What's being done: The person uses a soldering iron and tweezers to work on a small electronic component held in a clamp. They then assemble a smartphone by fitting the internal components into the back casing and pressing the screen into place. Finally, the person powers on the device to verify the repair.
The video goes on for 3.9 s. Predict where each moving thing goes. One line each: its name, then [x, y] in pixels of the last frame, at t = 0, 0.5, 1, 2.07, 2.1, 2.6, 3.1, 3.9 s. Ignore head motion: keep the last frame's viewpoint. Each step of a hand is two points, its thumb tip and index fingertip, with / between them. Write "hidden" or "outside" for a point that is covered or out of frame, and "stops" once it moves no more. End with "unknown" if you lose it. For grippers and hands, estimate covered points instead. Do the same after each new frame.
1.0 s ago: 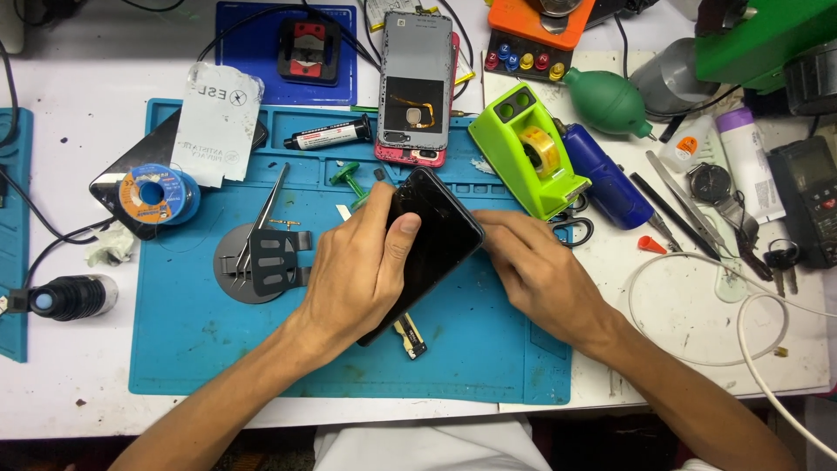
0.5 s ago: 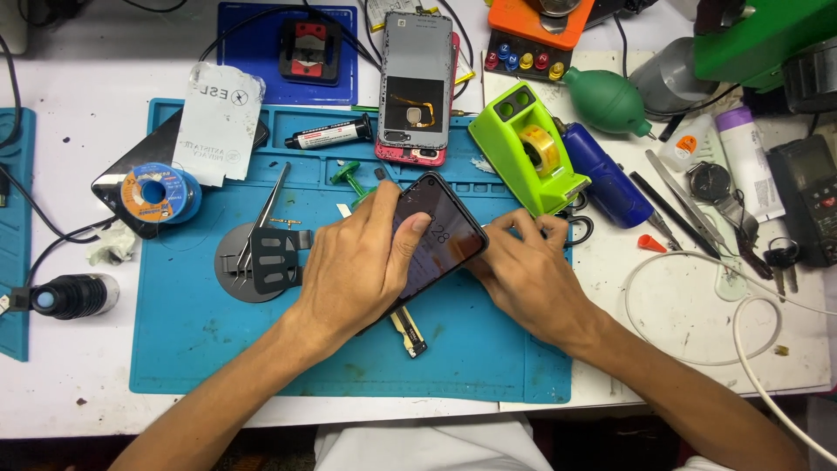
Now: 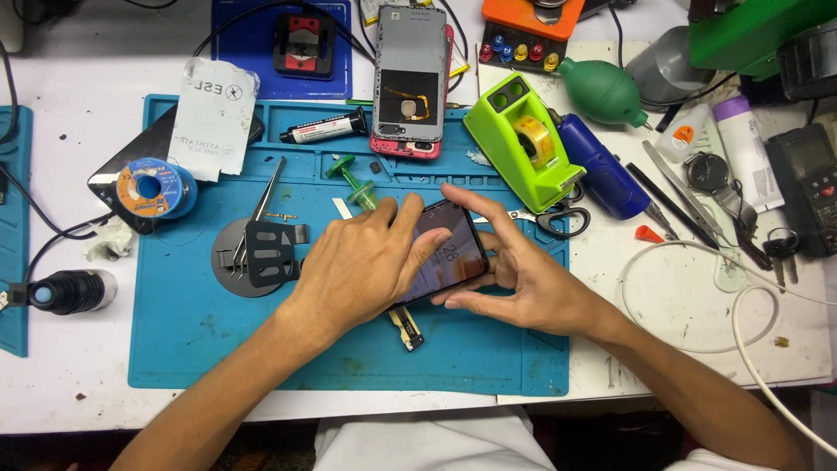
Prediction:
black smartphone: [408, 264] [415, 245] [412, 249] stops
left hand: [444, 238]/[412, 218] [436, 205]/[382, 218] [418, 197]/[375, 233] [418, 201]/[377, 240] [417, 201]/[376, 240] [418, 198]/[377, 238] [418, 200]/[376, 241] [426, 201]/[384, 233]
right hand: [450, 307]/[445, 188] [453, 295]/[472, 207] [436, 299]/[462, 199] [435, 304]/[464, 205] [434, 304]/[464, 204] [432, 304]/[464, 204] [433, 307]/[462, 201] [436, 305]/[470, 195]

